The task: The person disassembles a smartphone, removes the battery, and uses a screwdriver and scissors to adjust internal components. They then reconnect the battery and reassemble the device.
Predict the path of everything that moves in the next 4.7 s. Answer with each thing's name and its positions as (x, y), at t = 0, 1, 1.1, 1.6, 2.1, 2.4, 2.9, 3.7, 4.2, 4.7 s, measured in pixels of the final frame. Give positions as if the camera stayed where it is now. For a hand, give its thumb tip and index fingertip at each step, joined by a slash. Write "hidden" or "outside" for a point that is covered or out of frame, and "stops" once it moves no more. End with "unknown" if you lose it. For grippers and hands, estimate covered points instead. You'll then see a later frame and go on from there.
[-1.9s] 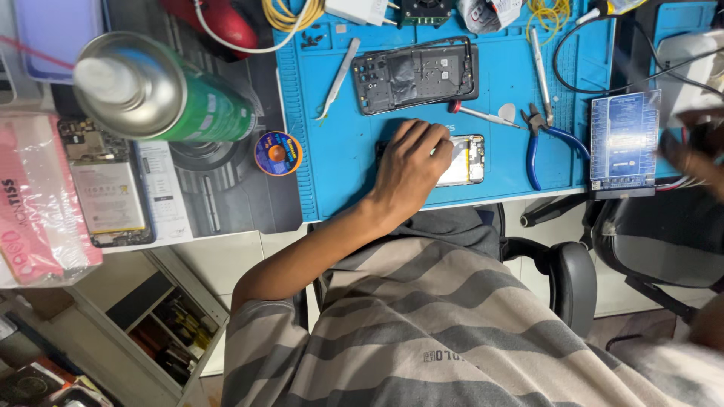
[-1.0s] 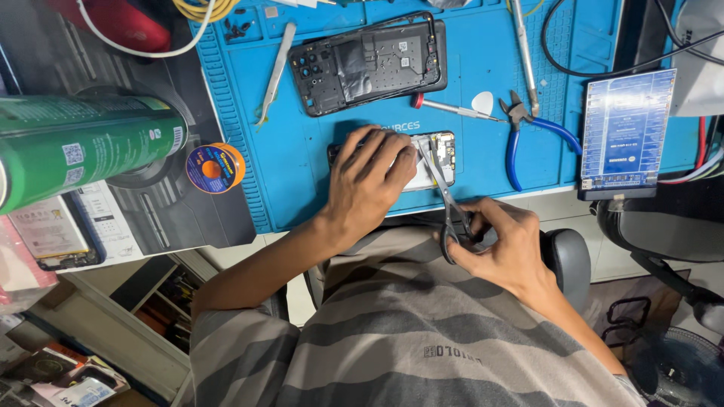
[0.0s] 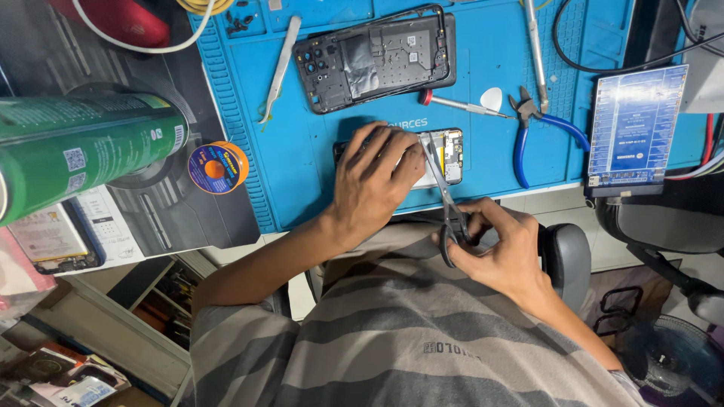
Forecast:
black-handled scissors: (448, 201) (453, 198) (451, 199) (442, 205) (439, 205) (436, 205) stops
left hand: (419, 160)/(413, 152) (418, 143)/(410, 143) (417, 143)/(409, 143) (418, 142)/(409, 143) (416, 143)/(409, 143) (416, 145)/(409, 146) (416, 133)/(411, 140) (415, 131)/(408, 136) (417, 135)/(411, 136) (402, 153)/(427, 144)
right hand: (444, 235)/(460, 211) (457, 235)/(467, 203) (456, 237)/(466, 204) (443, 249)/(459, 217) (434, 247)/(450, 213) (431, 249)/(445, 212) (432, 251)/(444, 213) (427, 248)/(442, 215) stops

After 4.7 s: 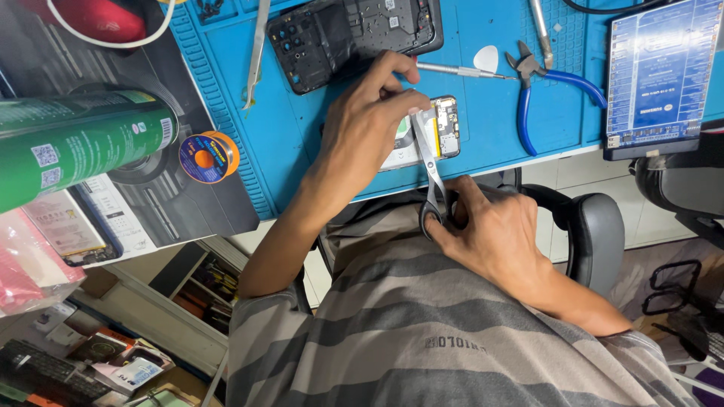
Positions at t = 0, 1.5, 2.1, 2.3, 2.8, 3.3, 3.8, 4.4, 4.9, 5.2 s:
black-handled scissors: (432, 172) (458, 174) (520, 137) (521, 139) (547, 69) outside outside stops
left hand: (398, 118)/(423, 105) (383, 108)/(395, 100) (383, 170)/(397, 149) (386, 171)/(399, 155) (351, 146)/(357, 135) (359, 161)/(358, 155) (302, 143)/(302, 135) (266, 133)/(260, 130) (268, 110)/(255, 87) (260, 92)/(249, 75)
right hand: (430, 216)/(448, 188) (460, 214)/(469, 183) (510, 179)/(531, 154) (509, 174)/(532, 148) (625, 26)/outside outside (399, 160)/(375, 121) outside outside outside

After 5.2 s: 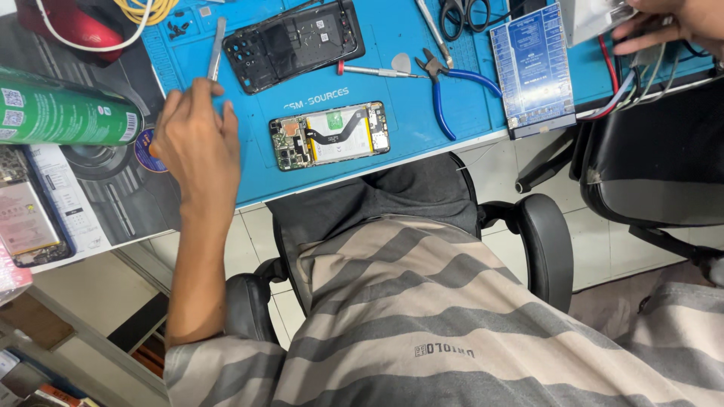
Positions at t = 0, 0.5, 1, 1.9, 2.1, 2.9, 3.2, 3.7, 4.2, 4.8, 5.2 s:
left hand: (226, 109)/(215, 92) (241, 67)/(213, 22) (554, 36)/(550, 11) (567, 21)/(551, 7) (572, 17)/(554, 5) (351, 143)/(348, 135) (233, 167)/(231, 167) (383, 393)/(388, 393) unknown
right hand: (620, 4)/(592, 10) (640, 38)/(631, 44) (622, 33)/(619, 59) (600, 36)/(601, 55) (584, 44)/(595, 53) (403, 137)/(396, 129) (297, 147)/(290, 140) (257, 128)/(245, 120) (251, 135)/(236, 127) (316, 161)/(299, 152) (346, 163)/(334, 148)

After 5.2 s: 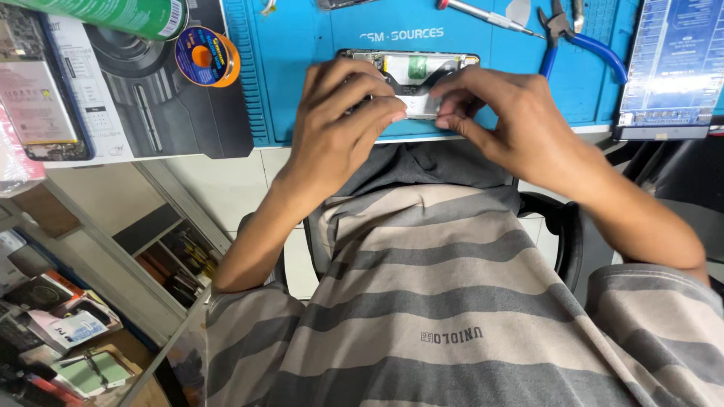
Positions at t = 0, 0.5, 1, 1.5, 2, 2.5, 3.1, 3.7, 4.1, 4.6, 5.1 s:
left hand: (399, 118)/(398, 108) (404, 132)/(399, 104) (413, 122)/(411, 100) (413, 120)/(414, 66) (417, 117)/(414, 59) (412, 122)/(409, 93) (415, 127)/(397, 120) (409, 124)/(395, 118) (410, 120)/(393, 115) (411, 133)/(394, 123) (408, 122)/(390, 116)
right hand: (449, 120)/(442, 97) (462, 133)/(460, 110) (447, 137)/(451, 91) (452, 142)/(445, 91) (439, 126)/(452, 77) (442, 121)/(451, 52) (446, 121)/(453, 40) stops

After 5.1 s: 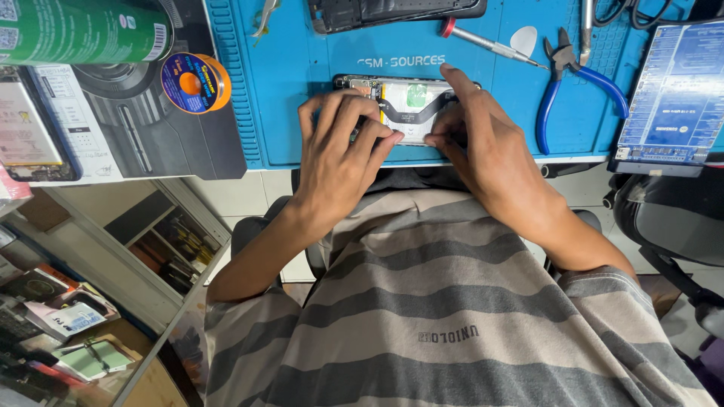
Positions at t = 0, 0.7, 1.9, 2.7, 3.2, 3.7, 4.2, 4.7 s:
black phone midframe with camera lenses: (393, 12) (393, 12) (393, 12) (393, 12) (393, 12) outside outside (404, 71)
silver screwdriver with red cap: (493, 45) (493, 45) (493, 45) (493, 45) (493, 45) outside outside outside
left hand: (400, 140)/(382, 134) (397, 137)/(382, 132) (383, 160)/(399, 140) (377, 155)/(383, 134) (365, 108)/(351, 53) (353, 27)/outside (335, 36)/outside (346, 58)/(364, 33)
right hand: (434, 140)/(446, 67) (435, 141)/(449, 67) (434, 151)/(444, 111) (427, 171)/(437, 137) (436, 130)/(453, 82) (510, 13)/outside outside (507, 13)/(460, 38)

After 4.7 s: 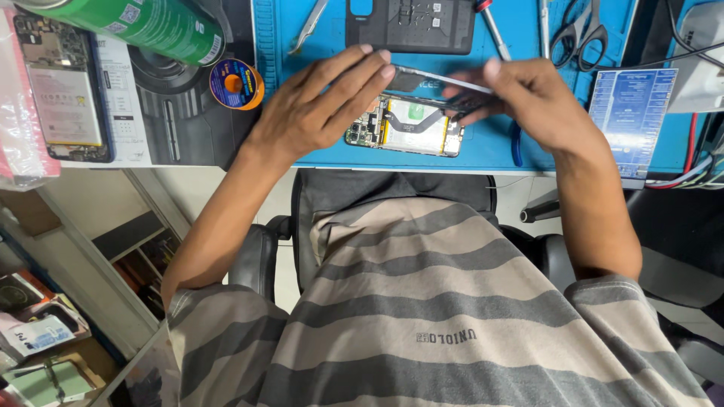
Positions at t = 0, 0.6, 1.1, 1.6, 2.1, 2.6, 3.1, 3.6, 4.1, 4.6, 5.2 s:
black phone midframe with camera lenses: (428, 85) (399, 121) (395, 122) (452, 89) (450, 88) (431, 104) (403, 113) (396, 105) (399, 101) (407, 107) (412, 126)
left hand: (368, 87)/(389, 65) (347, 151)/(349, 89) (348, 155)/(353, 99) (349, 153)/(354, 142) (350, 151)/(357, 142) (355, 154)/(350, 129) (355, 149)/(365, 95) (357, 153)/(370, 99) (356, 152)/(372, 91) (364, 157)/(371, 89) (376, 159)/(379, 116)
right hand: (496, 63)/(457, 81) (440, 158)/(445, 123) (438, 165)/(445, 133) (478, 132)/(493, 106) (475, 135)/(492, 108) (461, 149)/(478, 119) (441, 169)/(448, 134) (440, 166)/(451, 111) (448, 163)/(462, 97) (456, 150)/(465, 88) (464, 136)/(461, 125)

